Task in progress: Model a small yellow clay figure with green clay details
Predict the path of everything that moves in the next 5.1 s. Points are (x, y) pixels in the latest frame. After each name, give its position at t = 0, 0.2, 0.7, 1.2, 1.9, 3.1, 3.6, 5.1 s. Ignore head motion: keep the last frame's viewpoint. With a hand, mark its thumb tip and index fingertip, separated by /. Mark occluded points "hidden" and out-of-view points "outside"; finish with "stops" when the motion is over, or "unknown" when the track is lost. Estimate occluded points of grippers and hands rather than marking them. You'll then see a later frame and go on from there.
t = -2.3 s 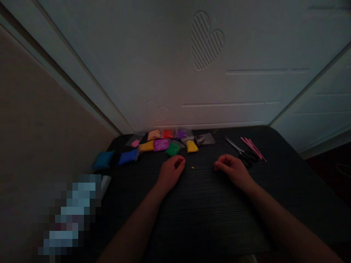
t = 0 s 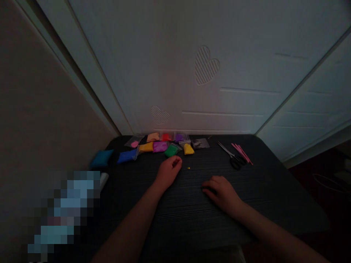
small yellow clay figure with green details: (189, 168) (189, 168) (189, 168) (189, 168) (189, 168) (189, 168) (189, 168) (207, 133)
left hand: (181, 162)/(183, 162) (178, 161)/(180, 159) (179, 161)/(178, 161) (180, 159)/(177, 160) (180, 159)/(178, 160) (179, 159)/(178, 160) (181, 160)/(180, 160) (206, 136)/(208, 133)
right hand: (206, 190)/(203, 186) (210, 172)/(207, 172) (212, 172)/(204, 167) (210, 176)/(203, 170) (209, 176)/(203, 171) (210, 176)/(203, 171) (210, 177)/(203, 172) (217, 140)/(216, 124)

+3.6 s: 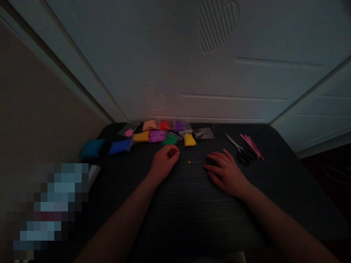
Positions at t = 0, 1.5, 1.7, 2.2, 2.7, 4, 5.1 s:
small yellow clay figure with green details: (189, 161) (213, 128) (216, 131) (221, 135) (228, 137) (225, 143) (224, 146)
left hand: (179, 153)/(179, 153) (211, 133)/(215, 127) (213, 134)/(216, 127) (216, 140)/(221, 132) (214, 140)/(223, 135) (217, 143)/(224, 137) (217, 145)/(221, 141)
right hand: (212, 173)/(204, 167) (229, 142)/(230, 114) (224, 145)/(225, 116) (225, 144)/(225, 126) (231, 146)/(232, 127) (228, 154)/(228, 130) (227, 159)/(219, 139)

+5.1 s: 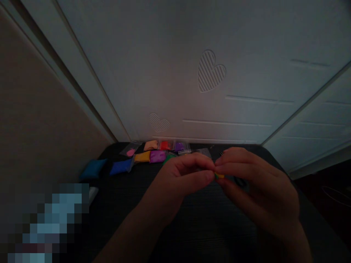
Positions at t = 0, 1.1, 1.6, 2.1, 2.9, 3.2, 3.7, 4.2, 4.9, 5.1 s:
right hand: (223, 186)/(215, 172) (222, 185)/(216, 172) (222, 182)/(216, 170) (222, 182)/(218, 170) (225, 178)/(221, 168) (225, 181)/(220, 169) (227, 180)/(223, 170) (225, 181)/(221, 169) stops

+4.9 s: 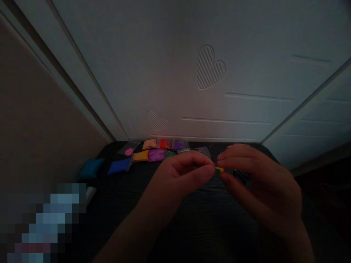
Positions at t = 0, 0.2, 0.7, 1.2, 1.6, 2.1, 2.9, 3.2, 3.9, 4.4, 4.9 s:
small yellow clay figure with green details: (219, 170) (218, 169) (221, 170) (223, 174) (224, 175) (223, 175) (182, 139) (150, 123) (115, 117) (76, 114) (72, 114)
left hand: (211, 170)/(216, 168) (212, 170)/(217, 167) (214, 173)/(218, 170) (216, 178)/(221, 173) (216, 181)/(222, 172) (215, 179)/(219, 174) (180, 143)/(182, 140) (153, 130)/(153, 126) (119, 124)/(122, 120) (80, 122)/(86, 118) (79, 123)/(81, 118)
right hand: (224, 181)/(218, 167) (223, 180)/(217, 166) (230, 182)/(225, 168) (230, 183)/(226, 173) (230, 184)/(227, 175) (230, 183)/(225, 175) (220, 172)/(215, 168) (210, 185)/(205, 186) (211, 192)/(204, 186) (211, 194)/(203, 187) (209, 195)/(202, 187)

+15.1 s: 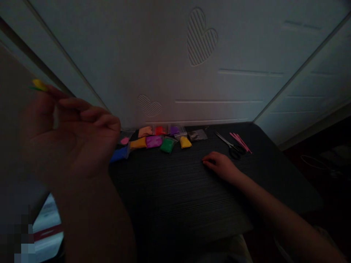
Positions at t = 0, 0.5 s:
small yellow clay figure with green details: (39, 85) (29, 86)
left hand: (51, 99)/(55, 91) (43, 99)/(45, 91)

